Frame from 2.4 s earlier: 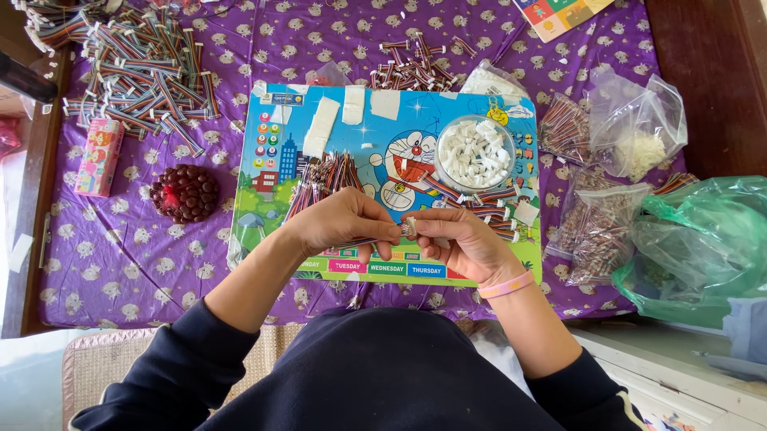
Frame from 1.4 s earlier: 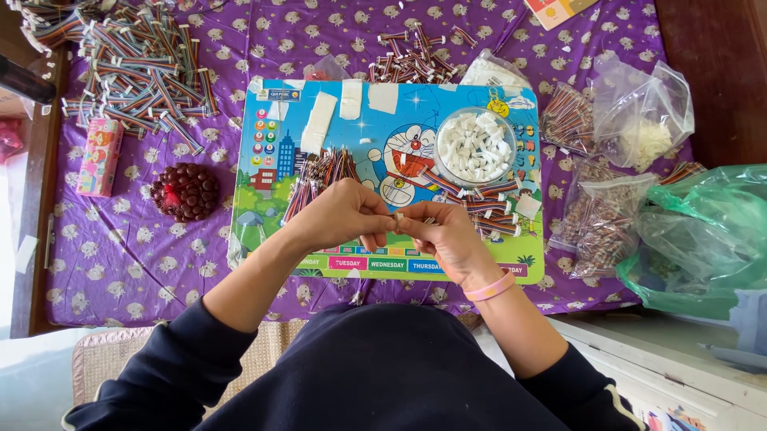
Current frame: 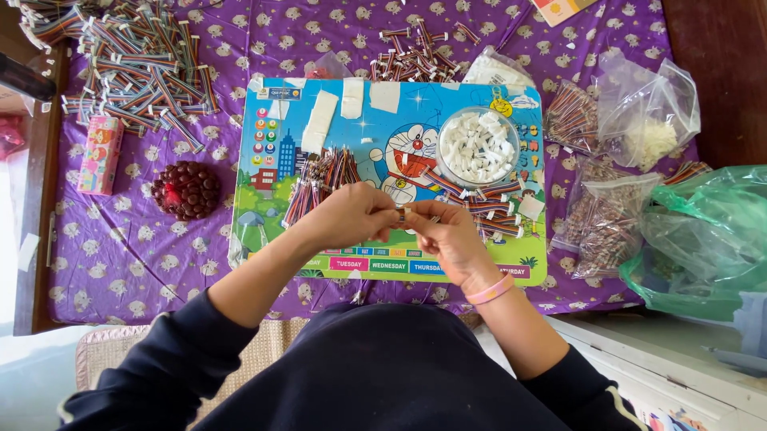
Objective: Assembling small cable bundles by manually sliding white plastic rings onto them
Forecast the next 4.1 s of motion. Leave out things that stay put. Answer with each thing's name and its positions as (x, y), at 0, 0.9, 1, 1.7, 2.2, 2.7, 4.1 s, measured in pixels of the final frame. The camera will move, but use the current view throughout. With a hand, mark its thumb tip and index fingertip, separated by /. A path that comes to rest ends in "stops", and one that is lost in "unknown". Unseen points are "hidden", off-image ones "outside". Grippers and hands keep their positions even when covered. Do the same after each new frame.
multicolored cable bundle with white connectors: hidden (358, 228) (359, 229) (376, 238) (369, 223) (383, 242) (375, 242)
left hand: (394, 213)/(388, 235) (360, 217)/(353, 232) (363, 219)/(355, 231) (374, 218)/(381, 227) (372, 208)/(379, 207) (403, 217)/(410, 228) (397, 232)/(404, 237)
right hand: (408, 217)/(405, 213) (369, 225)/(363, 233) (368, 226)/(364, 232) (379, 239)/(381, 246) (375, 234)/(379, 245) (396, 191)/(394, 204) (407, 216)/(399, 209)

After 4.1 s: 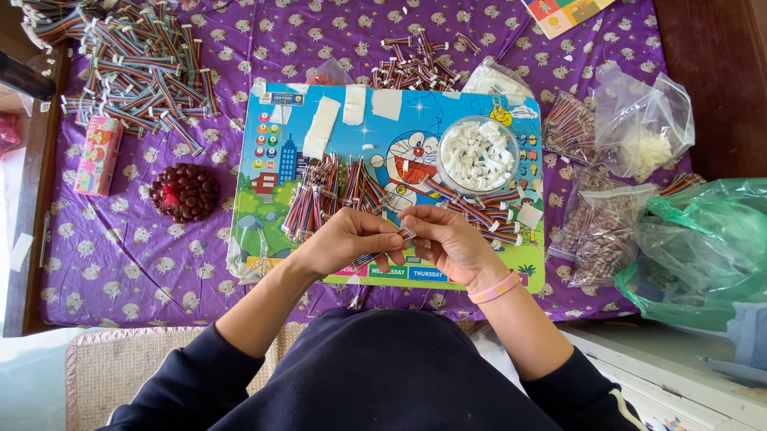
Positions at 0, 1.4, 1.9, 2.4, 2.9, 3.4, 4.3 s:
multicolored cable bundle with white connectors: (378, 248) (360, 249) (380, 243) (382, 240) (389, 233) (478, 211) hidden
left hand: (401, 238)/(407, 243) (391, 249)/(394, 253) (393, 244)/(397, 252) (388, 239)/(395, 255) (397, 233)/(392, 253) (384, 244)/(390, 243) (381, 218)/(385, 220)
right hand: (410, 222)/(402, 215) (417, 239)/(407, 228) (404, 242)/(401, 234) (401, 237)/(401, 231) (401, 236)/(402, 231) (496, 217)/(498, 219) (404, 220)/(398, 230)

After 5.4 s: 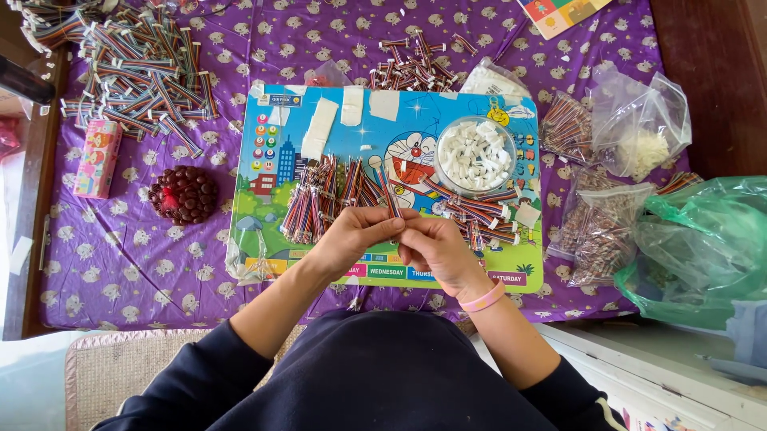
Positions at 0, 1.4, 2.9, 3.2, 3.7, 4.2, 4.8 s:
multicolored cable bundle with white connectors: (392, 204) (388, 249) (368, 247) (364, 245) (362, 255) (356, 251) (355, 255)
left hand: (407, 220)/(410, 228) (414, 228)/(411, 246) (391, 232)/(396, 231) (390, 234)/(396, 235) (392, 251)/(398, 253) (388, 250)/(391, 251) (387, 256)/(389, 255)
right hand: (398, 235)/(389, 239) (412, 203)/(398, 210) (412, 225)/(404, 213) (407, 240)/(398, 227) (409, 237)/(398, 231) (411, 240)/(399, 230) (404, 244)/(394, 234)

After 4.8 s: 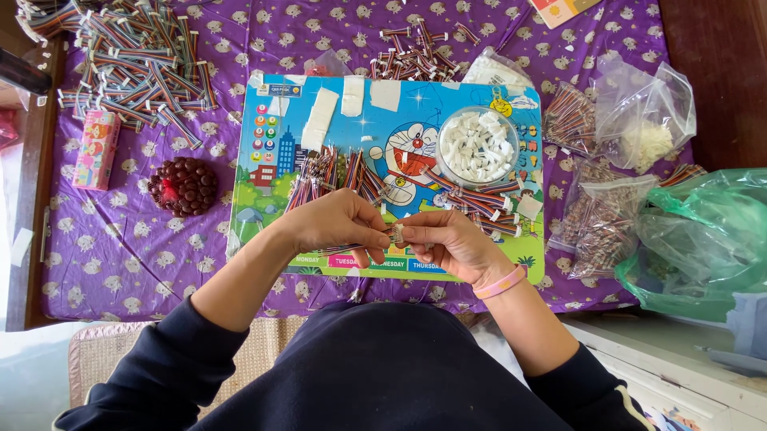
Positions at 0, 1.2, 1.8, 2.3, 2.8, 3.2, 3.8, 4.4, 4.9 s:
multicolored cable bundle with white connectors: (357, 244) (375, 232) (381, 223) (386, 219) (398, 204) (397, 205) (401, 211) (401, 213) (474, 194)
left hand: (390, 246)/(392, 245) (381, 223)/(389, 240) (385, 219)/(391, 239) (389, 215)/(387, 239) (393, 209)/(381, 212) (392, 207)/(382, 210) (400, 215)/(388, 218) (403, 217)/(391, 222) (388, 194)/(386, 176)
right hand: (407, 233)/(396, 224) (396, 226)/(395, 218) (399, 222)/(398, 215) (401, 217)/(400, 212) (408, 209)/(407, 203) (407, 210)/(405, 204) (411, 215)/(408, 210) (410, 218)/(406, 212) (497, 197)/(496, 193)

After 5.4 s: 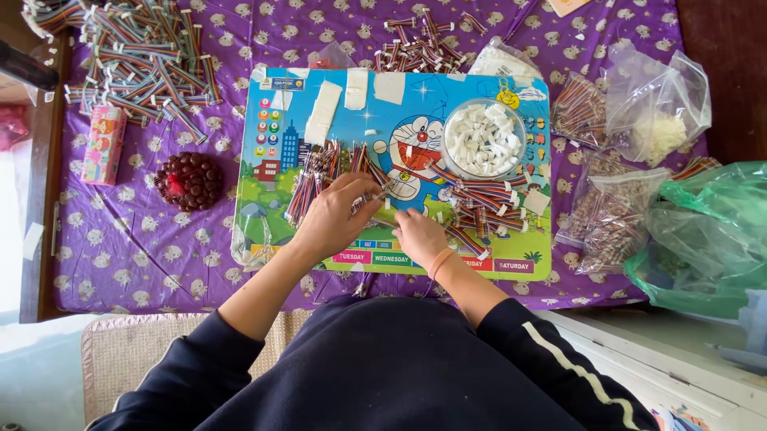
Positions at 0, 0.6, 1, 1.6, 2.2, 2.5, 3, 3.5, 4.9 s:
multicolored cable bundle with white connectors: (369, 198) (388, 198) (389, 195) (402, 232) (397, 241) (382, 224) (380, 238) (374, 239) (367, 245)
left hand: (381, 203)/(381, 191) (401, 208)/(405, 220) (396, 182)/(403, 193) (422, 212)/(423, 226) (423, 221)/(422, 235) (405, 198)/(409, 205) (412, 224)/(419, 228) (411, 236)/(414, 240) (400, 244)/(403, 248)
right hand: (394, 236)/(396, 224) (392, 221)/(390, 229) (390, 224)/(389, 231) (409, 187)/(403, 195) (400, 195)/(395, 194) (433, 204)/(417, 176) (424, 223)/(416, 185) (434, 225)/(424, 214) (422, 235)/(414, 224)

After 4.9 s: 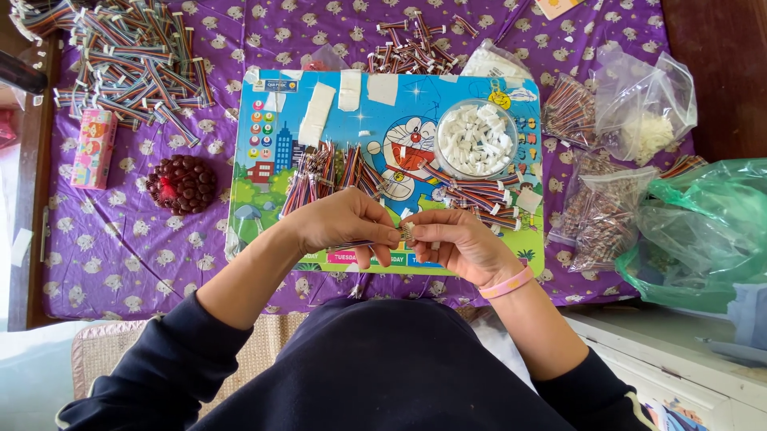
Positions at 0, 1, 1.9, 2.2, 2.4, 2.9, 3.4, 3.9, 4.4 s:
multicolored cable bundle with white connectors: (362, 244) (364, 245) (387, 223) (389, 222) (393, 222) (472, 189) (532, 175) stops
multicolored cable bundle with white connectors: hidden hidden hidden hidden hidden (459, 241) (454, 237) (468, 208) hidden
left hand: (395, 243)/(398, 247) (397, 245)/(398, 247) (395, 222)/(400, 237) (393, 220)/(387, 238) (395, 220)/(385, 241) (387, 190)/(388, 175) (380, 208)/(384, 196) (367, 214)/(368, 204) (367, 216)/(372, 206)
right hand: (417, 233)/(408, 223) (414, 238)/(406, 227) (405, 219)/(404, 212) (401, 224)/(400, 217) (401, 225)/(400, 219) (490, 196)/(488, 191) (438, 253)/(441, 248) (443, 215)/(448, 207) (440, 215)/(447, 203)

